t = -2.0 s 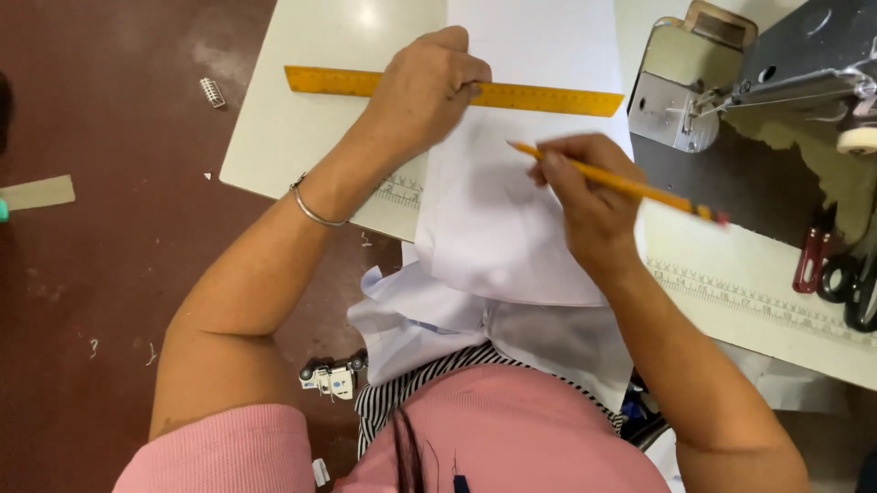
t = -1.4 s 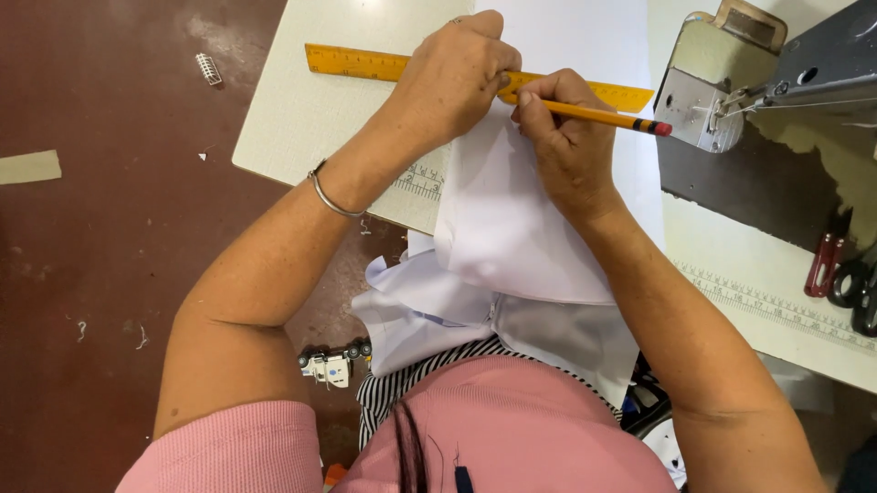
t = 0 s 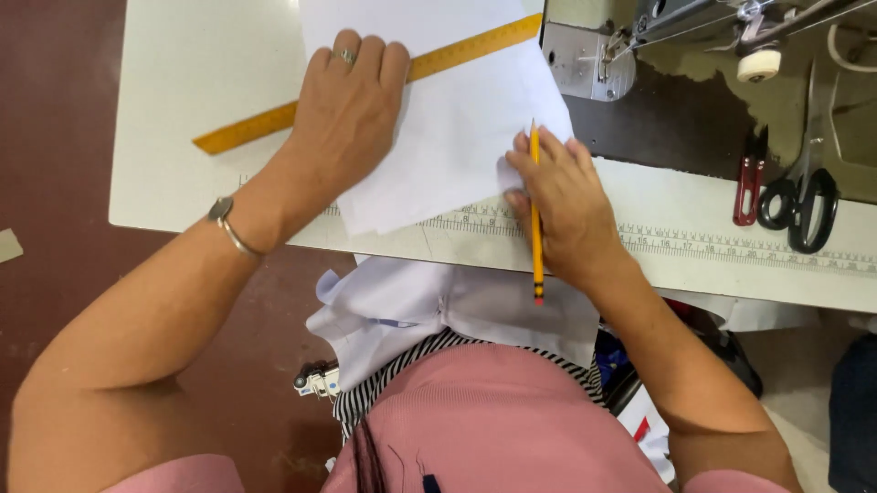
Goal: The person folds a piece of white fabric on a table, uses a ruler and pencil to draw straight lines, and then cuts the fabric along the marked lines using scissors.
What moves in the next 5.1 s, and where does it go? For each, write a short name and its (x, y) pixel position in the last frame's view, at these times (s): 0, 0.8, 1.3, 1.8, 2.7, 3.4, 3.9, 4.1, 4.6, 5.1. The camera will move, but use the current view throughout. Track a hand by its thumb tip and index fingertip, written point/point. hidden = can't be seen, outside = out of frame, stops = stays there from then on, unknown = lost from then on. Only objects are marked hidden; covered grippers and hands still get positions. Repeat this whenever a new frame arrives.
yellow ruler: (373, 82) (339, 72) (338, 74) (342, 74) (343, 74) (363, 174) (368, 170) (370, 169) stops
yellow pencil with red eraser: (536, 212) (561, 210) (561, 210) (513, 130) (442, 97) (595, 281) (585, 283) (585, 282) (505, 223) (488, 215)
left hand: (362, 79)/(384, 78) (329, 74)/(354, 69) (332, 75)/(358, 70) (341, 61)/(340, 72) (339, 71)/(346, 78) (354, 170)/(369, 177) (365, 165)/(377, 172) (367, 162)/(377, 173) (369, 165)/(373, 175) (376, 161)/(378, 171)
right hand: (514, 192)/(512, 157) (533, 184)/(532, 147) (533, 182)/(532, 146) (439, 115)/(429, 104) (388, 91)/(388, 102) (534, 244)/(527, 235) (524, 248)/(515, 238) (523, 249)/(516, 239) (437, 203)/(426, 198) (429, 194)/(420, 192)

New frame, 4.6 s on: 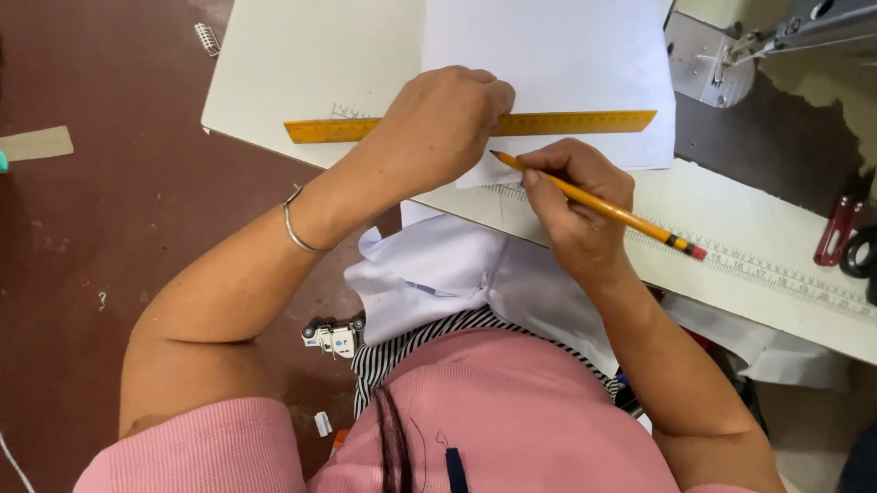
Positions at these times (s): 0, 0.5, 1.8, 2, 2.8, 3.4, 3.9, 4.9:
white fabric piece: (548, 62) (548, 62) (548, 62) (548, 62) (548, 62) (548, 9) (501, 24) (482, 102)
yellow ruler: (471, 126) (469, 126) (438, 83) (433, 61) (567, 93) (690, 123) (679, 155) (577, 143)
yellow pencil with red eraser: (599, 204) (580, 194) (808, 313) (780, 326) (631, 220) (732, 302) (750, 328) (653, 250)
left hand: (464, 121)/(466, 132) (471, 118)/(471, 129) (463, 39)/(460, 29) (432, 41)/outside (557, 99)/(571, 43) outside (569, 18)/(559, 15) (510, 57)/outside
right hand: (531, 170)/(522, 163) (524, 161)/(513, 157) (692, 303)/(672, 309) (694, 314)/(663, 328) (571, 198)/(592, 161) (667, 263)/(696, 237) (680, 291)/(708, 267) (596, 228)/(603, 202)

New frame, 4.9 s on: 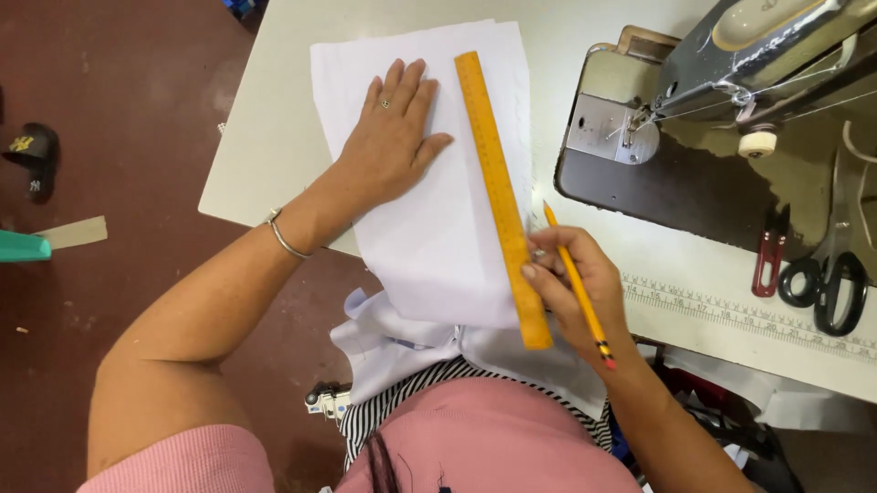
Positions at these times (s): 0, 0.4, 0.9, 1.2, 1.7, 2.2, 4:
yellow ruler: (502, 199) (478, 162) (474, 171) (476, 175) (483, 169) (482, 161) (481, 155)
yellow pencil with red eraser: (578, 285) (567, 253) (593, 254) (579, 259) (551, 262) (542, 267) (524, 18)
left hand: (447, 135)/(432, 83) (499, 158)/(485, 73) (490, 173)/(448, 54) (483, 179)/(454, 61) (498, 178)/(452, 59) (497, 178)/(456, 59) (492, 178)/(460, 59)
right hand: (528, 269)/(532, 246) (534, 224)/(533, 190) (551, 227)/(552, 209) (541, 232)/(537, 220) (531, 229)/(524, 222) (525, 237)/(521, 226) (505, 14)/(500, 38)

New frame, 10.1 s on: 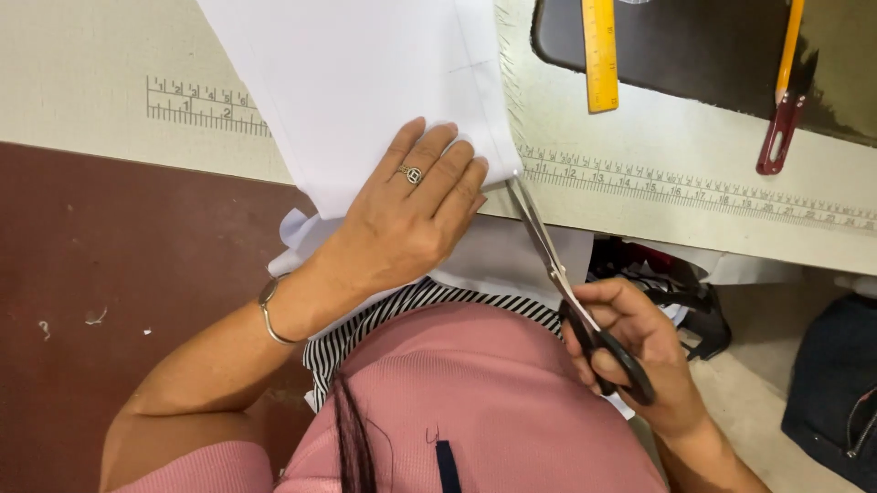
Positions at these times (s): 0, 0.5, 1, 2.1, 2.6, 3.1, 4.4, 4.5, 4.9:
white fabric piece: (377, 75) (358, 68) (360, 66) (377, 66) (371, 67) (372, 69) (367, 58) (367, 58) (362, 51)
black-handled scissors: (569, 294) (543, 263) (539, 260) (540, 263) (535, 242) (533, 244) (530, 235) (531, 230) (522, 211)
left hand: (489, 185)/(479, 165) (481, 159)/(475, 167) (483, 159)/(480, 164) (474, 142)/outside (481, 165)/(453, 5) (484, 173)/(453, 16) (453, 116)/outside (435, 86)/outside (432, 87)/outside
right hand: (596, 358)/(572, 297) (547, 322)/(546, 265) (540, 321)/(541, 268) (540, 326)/(543, 272) (541, 302)/(539, 251) (533, 307)/(536, 256) (529, 297)/(536, 247) (533, 292)/(535, 243) (520, 269)/(530, 223)

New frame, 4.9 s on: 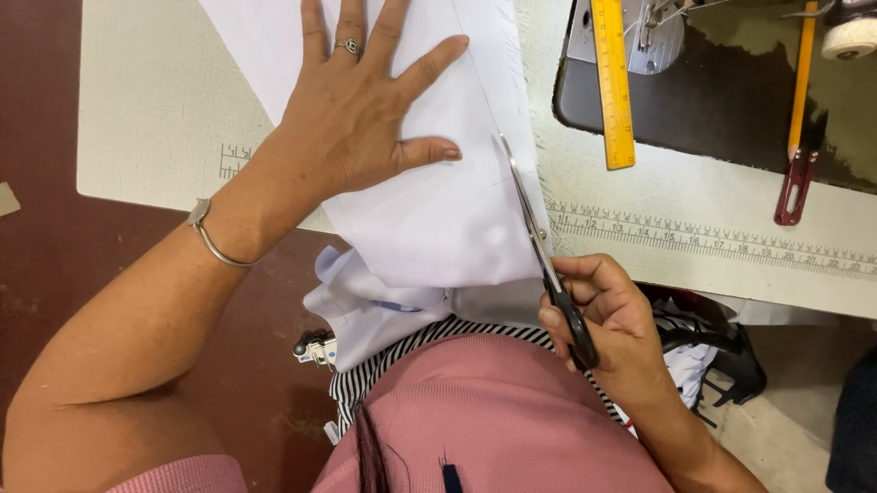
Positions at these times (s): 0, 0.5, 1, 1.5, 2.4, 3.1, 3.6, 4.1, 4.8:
white fabric piece: (404, 123) (408, 137) (409, 144) (405, 144) (397, 138) (392, 130) (388, 126) (419, 103) (415, 91)
black-handled scissors: (545, 260) (552, 286) (556, 281) (554, 287) (551, 270) (542, 250) (549, 261) (606, 329) (585, 287)
left hand: (465, 153)/(462, 38) (475, 186)/(473, 71) (481, 208)/(479, 95) (482, 211)/(480, 96) (484, 211)/(478, 95) (476, 212)/(474, 94) (477, 209)/(472, 88) (458, 44)/outside (475, 20)/(484, 33)
right hand: (545, 316)/(553, 272) (552, 346)/(558, 296) (564, 341)/(562, 291) (550, 352)/(559, 297) (547, 331)/(557, 282) (542, 308)/(549, 264) (554, 321)/(552, 275) (622, 393)/(601, 320) (586, 356)/(582, 281)

